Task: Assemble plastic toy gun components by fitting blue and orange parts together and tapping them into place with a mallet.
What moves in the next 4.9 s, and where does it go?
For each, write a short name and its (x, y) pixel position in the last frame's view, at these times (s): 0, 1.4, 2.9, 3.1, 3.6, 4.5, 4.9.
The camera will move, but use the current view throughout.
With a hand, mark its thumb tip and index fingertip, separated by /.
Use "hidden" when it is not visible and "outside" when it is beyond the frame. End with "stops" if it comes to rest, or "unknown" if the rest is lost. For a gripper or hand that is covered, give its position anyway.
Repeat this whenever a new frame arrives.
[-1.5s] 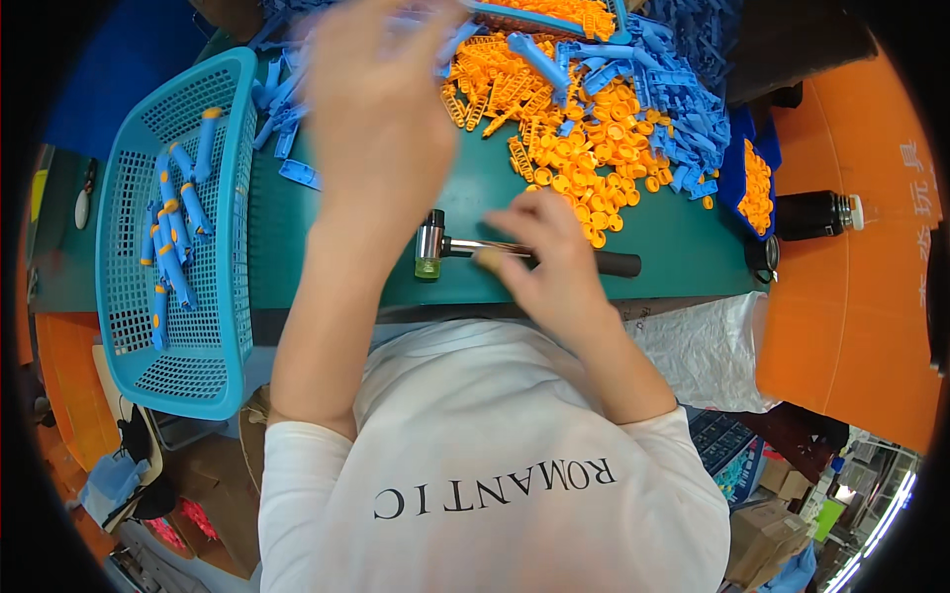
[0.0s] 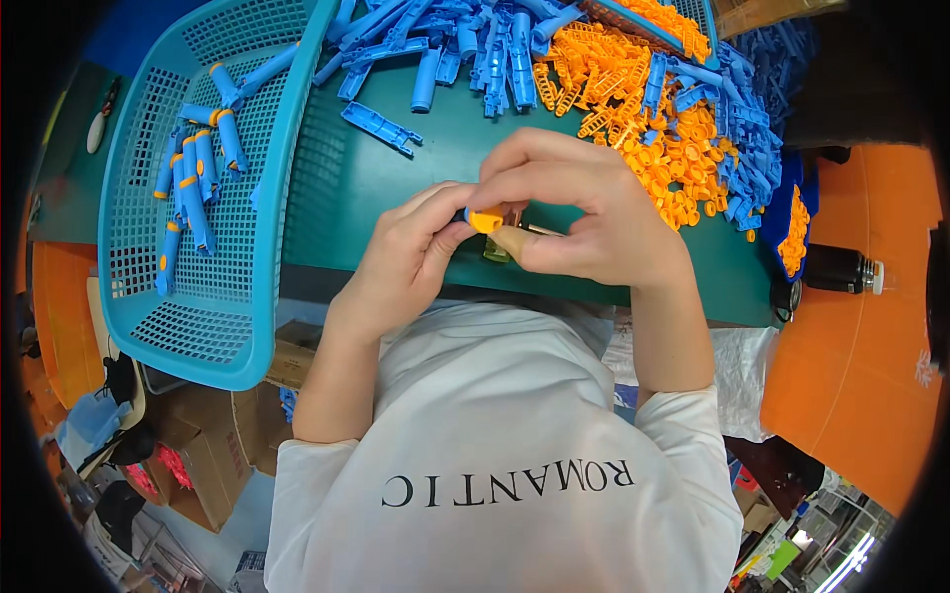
small mallet with black handle: (546, 234) (546, 234) (655, 232) (666, 256) (616, 244) (710, 251) (725, 260)
blue plastic tube assembly: (469, 216) (474, 217) (475, 216) (468, 214) (509, 223) hidden hidden
round orange cap: (484, 222) (486, 215) (478, 209) (471, 208) (512, 213) hidden hidden
blue plastic half shell: (380, 127) (380, 127) (380, 127) (380, 127) (380, 127) (502, 188) (542, 211)
left hand: (469, 222)/(489, 196) (478, 222)/(492, 196) (483, 223)/(486, 198) (479, 220)/(484, 198) (512, 228)/(527, 215) (384, 150)/(398, 92) (557, 226)/(570, 176)
right hand: (508, 229)/(480, 202) (502, 239)/(479, 198) (670, 249)/(669, 227) (668, 272)/(668, 250) (626, 268)/(626, 241) (700, 253)/(710, 239) (619, 236)/(632, 216)

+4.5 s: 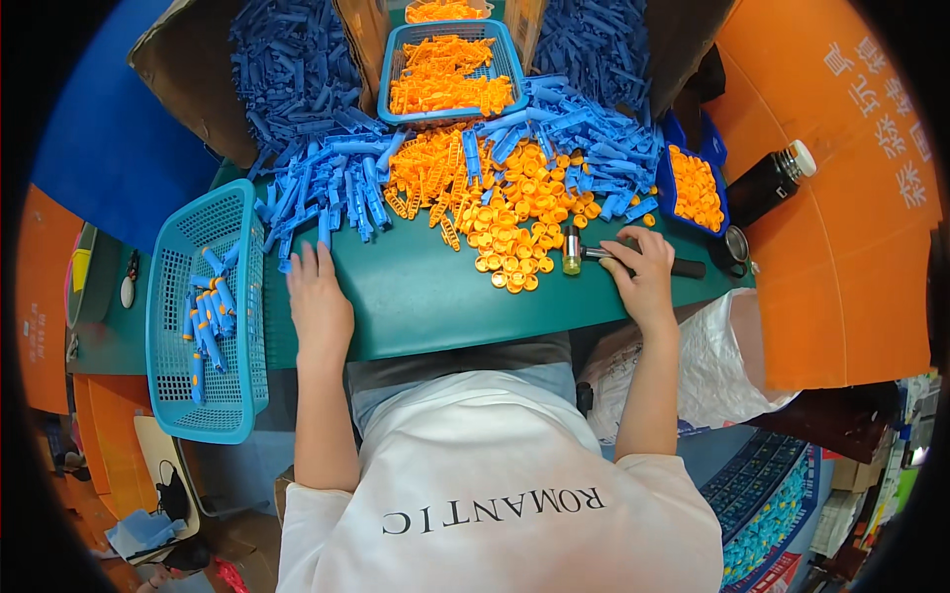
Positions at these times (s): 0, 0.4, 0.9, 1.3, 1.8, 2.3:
blue plastic half shell: (390, 284) (434, 291) (407, 297) (417, 310) (409, 313) (407, 318)
orange ladder-shaped plastic piece: hidden hidden (456, 228) (444, 254) (449, 263) (427, 277)
left hand: (323, 284)/(319, 242) (446, 297)/(433, 256) (422, 311)/(400, 286) (400, 304)/(409, 286) (403, 327)/(398, 301) (404, 331)/(397, 300)
right hand: (608, 263)/(610, 246) (505, 284)/(504, 264) (466, 249)/(474, 237) (458, 256)/(457, 247) (461, 268)/(451, 257) (450, 287)/(438, 278)

